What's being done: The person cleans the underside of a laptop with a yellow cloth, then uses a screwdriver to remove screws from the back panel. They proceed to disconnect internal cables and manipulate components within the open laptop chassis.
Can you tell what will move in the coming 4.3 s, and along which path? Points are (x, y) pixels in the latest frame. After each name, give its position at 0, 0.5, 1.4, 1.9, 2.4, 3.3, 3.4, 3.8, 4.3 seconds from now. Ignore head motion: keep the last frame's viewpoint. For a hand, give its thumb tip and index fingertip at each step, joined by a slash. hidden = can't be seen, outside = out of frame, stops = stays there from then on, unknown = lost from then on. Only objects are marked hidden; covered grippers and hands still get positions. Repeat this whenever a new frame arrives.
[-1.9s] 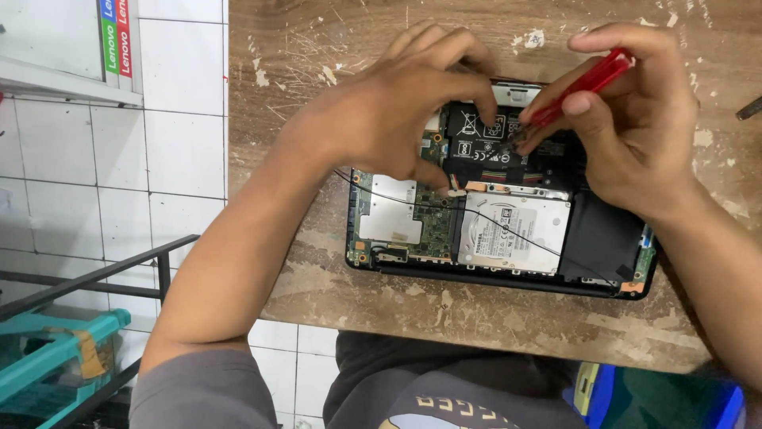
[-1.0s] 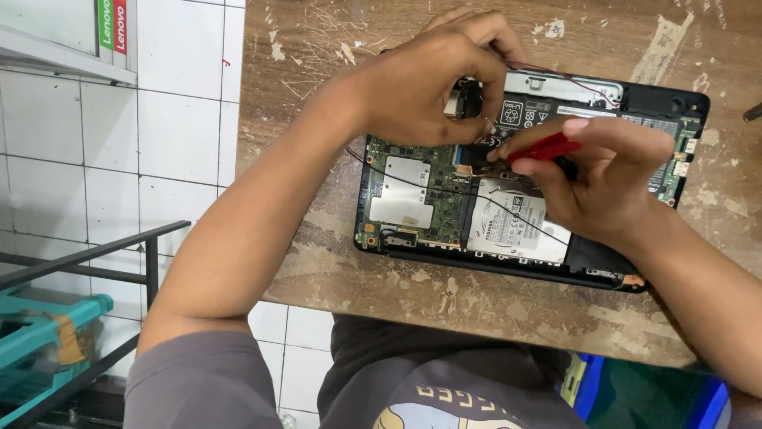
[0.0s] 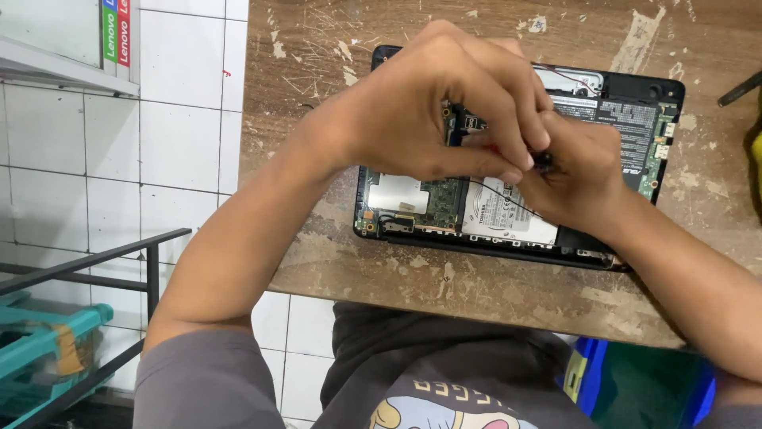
red-handled screwdriver: (514, 155) (509, 154) (492, 145) (491, 146) (494, 146) (498, 155) (499, 159) (503, 156) (500, 149)
left hand: (531, 184)/(522, 170) (554, 177)/(506, 168) (509, 155)/(526, 149) (520, 159)/(494, 150) (522, 151)/(492, 147) (524, 167)/(507, 161) (531, 173)/(503, 159) (526, 166)/(509, 157) (528, 156)/(516, 155)
right hand: (491, 159)/(498, 139) (492, 161)/(509, 154) (483, 159)/(472, 131) (488, 153)/(482, 133) (481, 177)/(479, 134) (489, 168)/(485, 147) (494, 166)/(499, 152) (484, 171)/(480, 150) (495, 158)/(484, 144)

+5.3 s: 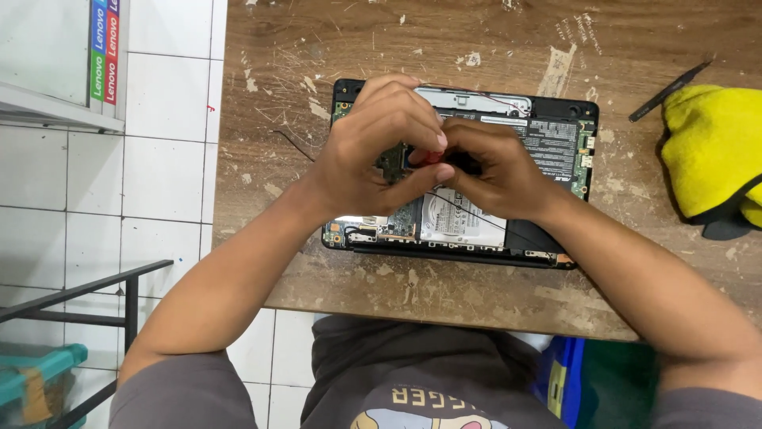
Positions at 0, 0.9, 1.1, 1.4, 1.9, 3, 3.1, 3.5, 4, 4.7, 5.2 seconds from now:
left hand: (455, 171)/(438, 151) (439, 150)/(445, 152) (450, 160)/(451, 153) (442, 157)/(454, 151) (448, 165)/(449, 156) (449, 155)/(449, 152) (449, 150)/(440, 150) (443, 149)/(453, 140) (439, 150)/(450, 145) (451, 163)/(447, 156) (446, 155)/(447, 159)

